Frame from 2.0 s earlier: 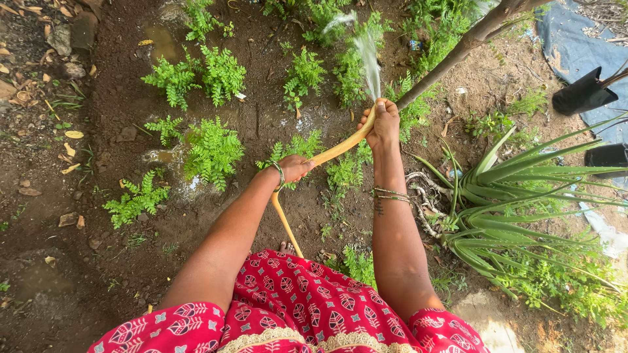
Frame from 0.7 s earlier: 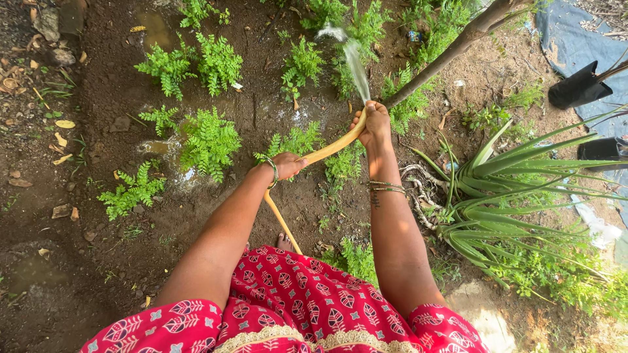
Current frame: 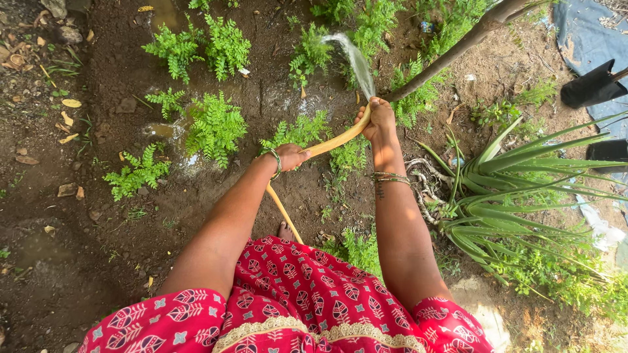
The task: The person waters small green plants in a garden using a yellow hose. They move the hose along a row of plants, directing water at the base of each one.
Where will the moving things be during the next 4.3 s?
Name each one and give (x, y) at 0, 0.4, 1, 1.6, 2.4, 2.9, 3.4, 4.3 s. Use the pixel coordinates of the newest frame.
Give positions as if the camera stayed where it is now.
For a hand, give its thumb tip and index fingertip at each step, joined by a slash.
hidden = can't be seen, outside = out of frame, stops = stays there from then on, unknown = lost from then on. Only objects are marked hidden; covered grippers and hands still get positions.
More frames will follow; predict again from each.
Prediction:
yellow garden hose: (324, 147) (323, 147) (320, 149) (320, 151) (320, 151) (319, 155) (319, 155) (322, 165)
left hand: (311, 153)/(298, 166) (309, 153)/(296, 166) (306, 154)/(294, 167) (306, 155)/(293, 169) (307, 158)/(295, 173) (307, 162)/(296, 176) (307, 163)/(296, 176) (312, 169)/(295, 179)
right hand: (376, 99)/(372, 98) (373, 100)/(370, 99) (371, 102)/(366, 102) (368, 104)/(363, 103) (367, 101)/(363, 101) (363, 100)/(359, 101) (359, 95)/(355, 96) (359, 123)/(357, 123)

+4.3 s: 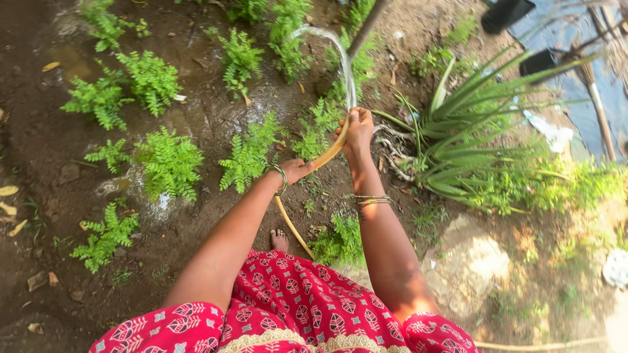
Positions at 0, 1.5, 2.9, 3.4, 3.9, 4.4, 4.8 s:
yellow garden hose: (325, 158) (327, 133) (330, 126) stops
left hand: (316, 163)/(301, 176) (319, 138)/(295, 155) (322, 131)/(309, 143) stops
right hand: (355, 109)/(352, 109) (355, 94)/(352, 96) (365, 86)/(361, 86) stops

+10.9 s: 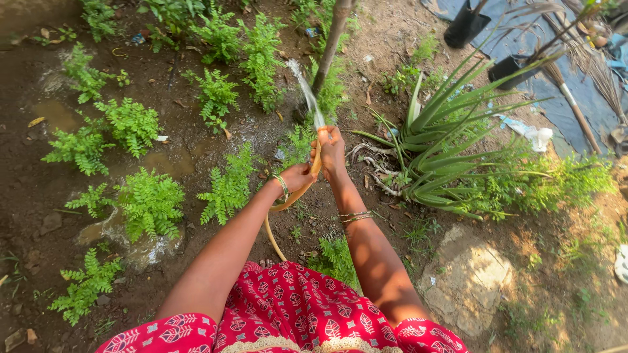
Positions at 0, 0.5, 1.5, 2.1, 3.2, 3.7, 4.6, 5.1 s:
yellow garden hose: (299, 192) (262, 221) (252, 231) (246, 217) (248, 227) (255, 238) (255, 238) (257, 244)
left hand: (315, 177)/(315, 174) (291, 177)/(289, 175) (274, 177)/(272, 187) (266, 153)/(272, 162) (261, 148)/(269, 151) (267, 153)/(273, 153) (272, 152)/(276, 158) (277, 152)/(281, 156)
right hand: (321, 130)/(321, 130) (285, 133)/(284, 132) (270, 147)/(270, 146) (260, 120)/(259, 120) (262, 122)/(258, 122) (266, 125)/(262, 125) (273, 125)/(269, 125) (279, 125)/(273, 126)

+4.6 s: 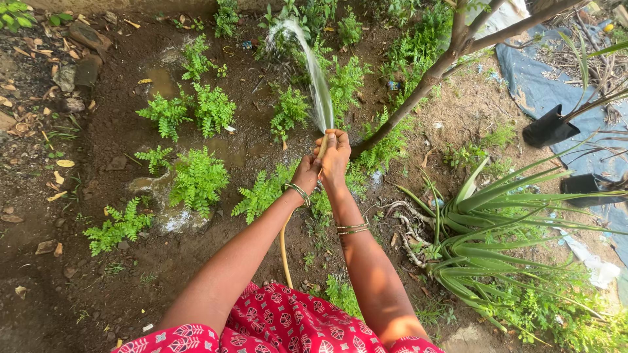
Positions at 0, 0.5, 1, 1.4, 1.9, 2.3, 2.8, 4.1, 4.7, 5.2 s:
yellow garden hose: (284, 229) (283, 235) (281, 239) (283, 239) (284, 242) (278, 248) (279, 251) (281, 247) (282, 245) (282, 241)
left hand: (319, 157)/(319, 163) (322, 158)/(323, 163) (322, 159)/(322, 163) (324, 163)/(324, 168) (325, 169)/(325, 173) (329, 170)/(331, 183) stops
right hand: (332, 133)/(327, 132) (335, 135)/(330, 134) (335, 136)/(331, 136) (337, 140)/(332, 139) (337, 145)/(332, 145) (339, 146)/(335, 146) (343, 151)/(339, 150) stops

